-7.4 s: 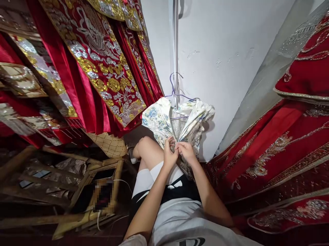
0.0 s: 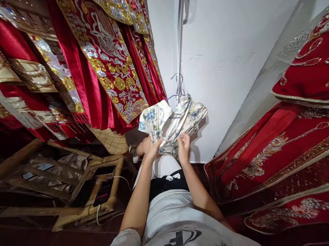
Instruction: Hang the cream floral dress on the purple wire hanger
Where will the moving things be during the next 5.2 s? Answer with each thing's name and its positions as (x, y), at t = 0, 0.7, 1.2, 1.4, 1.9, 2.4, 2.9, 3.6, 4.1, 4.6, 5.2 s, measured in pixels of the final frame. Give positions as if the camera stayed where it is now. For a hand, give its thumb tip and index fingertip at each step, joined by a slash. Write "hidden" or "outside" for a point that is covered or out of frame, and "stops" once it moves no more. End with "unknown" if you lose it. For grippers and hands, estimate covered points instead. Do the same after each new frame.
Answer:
cream floral dress: (175, 125) (176, 127) (178, 130) (180, 129) (179, 131) (171, 123) (180, 146) (179, 138) (177, 132) (175, 134) (183, 130)
purple wire hanger: (176, 98) (176, 98) (176, 98) (176, 98) (176, 98) (176, 98) (176, 98) (176, 98) (176, 98) (189, 104) (181, 97)
left hand: (165, 141)/(164, 136) (172, 148)/(169, 144) (174, 153)/(175, 154) (174, 139)/(175, 135) (175, 107)/(177, 109) (141, 115)/(139, 120) (177, 128)/(178, 130) (168, 140)/(163, 142) (155, 118)/(154, 119) (156, 117)/(152, 117) (159, 102)/(159, 102)
right hand: (177, 136)/(178, 134) (177, 146)/(180, 150) (179, 103)/(183, 105) (176, 102)/(176, 106) (176, 109)/(178, 117) (176, 129)/(176, 134) (188, 127)/(187, 131) (183, 111)/(183, 110) (193, 116)/(195, 119) (190, 119)/(191, 120) (206, 110)/(207, 110)

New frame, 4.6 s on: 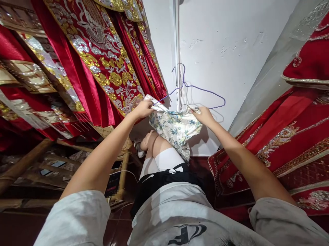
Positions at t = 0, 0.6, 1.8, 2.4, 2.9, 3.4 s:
cream floral dress: (176, 128) (184, 123) (174, 144) (174, 122) (171, 124) (177, 123)
purple wire hanger: (187, 95) (180, 88) hidden hidden (179, 92) (179, 92)
left hand: (156, 111)/(152, 111) (158, 95)/(158, 95) unknown
right hand: (191, 112)/(192, 113) (208, 102)/(209, 102) (196, 170)/(166, 126) (188, 130)/(182, 135) (178, 135)/(182, 143) (190, 131)/(191, 138)

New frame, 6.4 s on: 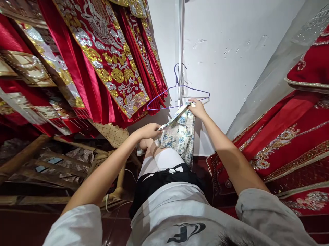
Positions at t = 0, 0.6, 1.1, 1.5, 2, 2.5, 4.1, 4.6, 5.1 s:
cream floral dress: (180, 135) (178, 126) (186, 128) (189, 130) (189, 124) (185, 126) (181, 116) (178, 126) (173, 123)
purple wire hanger: (178, 96) (183, 95) (181, 91) (181, 90) (179, 84) (179, 87) (192, 74) (180, 93) (180, 93)
left hand: (162, 135)/(158, 134) (157, 109)/(156, 107) (157, 96)/(154, 95) (156, 97)/(154, 95) (165, 95)/(166, 92) (156, 99)/(156, 102) (159, 112)/(170, 115) (168, 134)/(169, 134) unknown
right hand: (189, 107)/(187, 101) (193, 113)/(191, 115) (206, 104)/(208, 106) (209, 109)/(209, 104) (212, 79)/(202, 75) unknown

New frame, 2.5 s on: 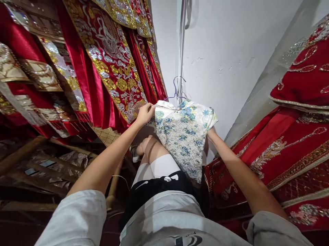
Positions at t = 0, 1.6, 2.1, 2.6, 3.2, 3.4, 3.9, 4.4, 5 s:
cream floral dress: (182, 133) (178, 123) (176, 133) (171, 130) (182, 129) (179, 130) (179, 130) (179, 130) (176, 124)
purple wire hanger: (177, 97) (190, 86) (178, 102) stops
left hand: (155, 106)/(155, 109) (158, 119)/(168, 122) (165, 140)/(166, 140) unknown

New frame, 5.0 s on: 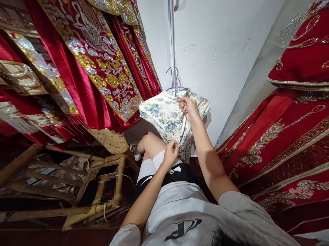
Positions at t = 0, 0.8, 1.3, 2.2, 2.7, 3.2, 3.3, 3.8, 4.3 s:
cream floral dress: (174, 119) (177, 125) (174, 124) (186, 132) (186, 147) (183, 135) (183, 133) (168, 126) (172, 127)
purple wire hanger: (176, 87) (176, 87) (176, 87) (176, 87) (176, 87) (176, 87) (176, 87) (176, 87) (178, 97)
left hand: (179, 144)/(179, 146) (176, 99)/(178, 102) (166, 90)/(167, 93) (175, 129)/(175, 135) (179, 123)/(182, 117) (172, 137)/(166, 144) (167, 139)/(158, 142) (138, 115)/(137, 115) (150, 95)/(153, 90)
right hand: (180, 97)/(180, 100) (179, 99)/(179, 102) (180, 111)/(180, 115) (180, 122)/(176, 126) (182, 132)/(180, 127) (187, 106)/(186, 100) (188, 101)/(187, 97) (187, 112)/(186, 115) (189, 115)/(190, 118)

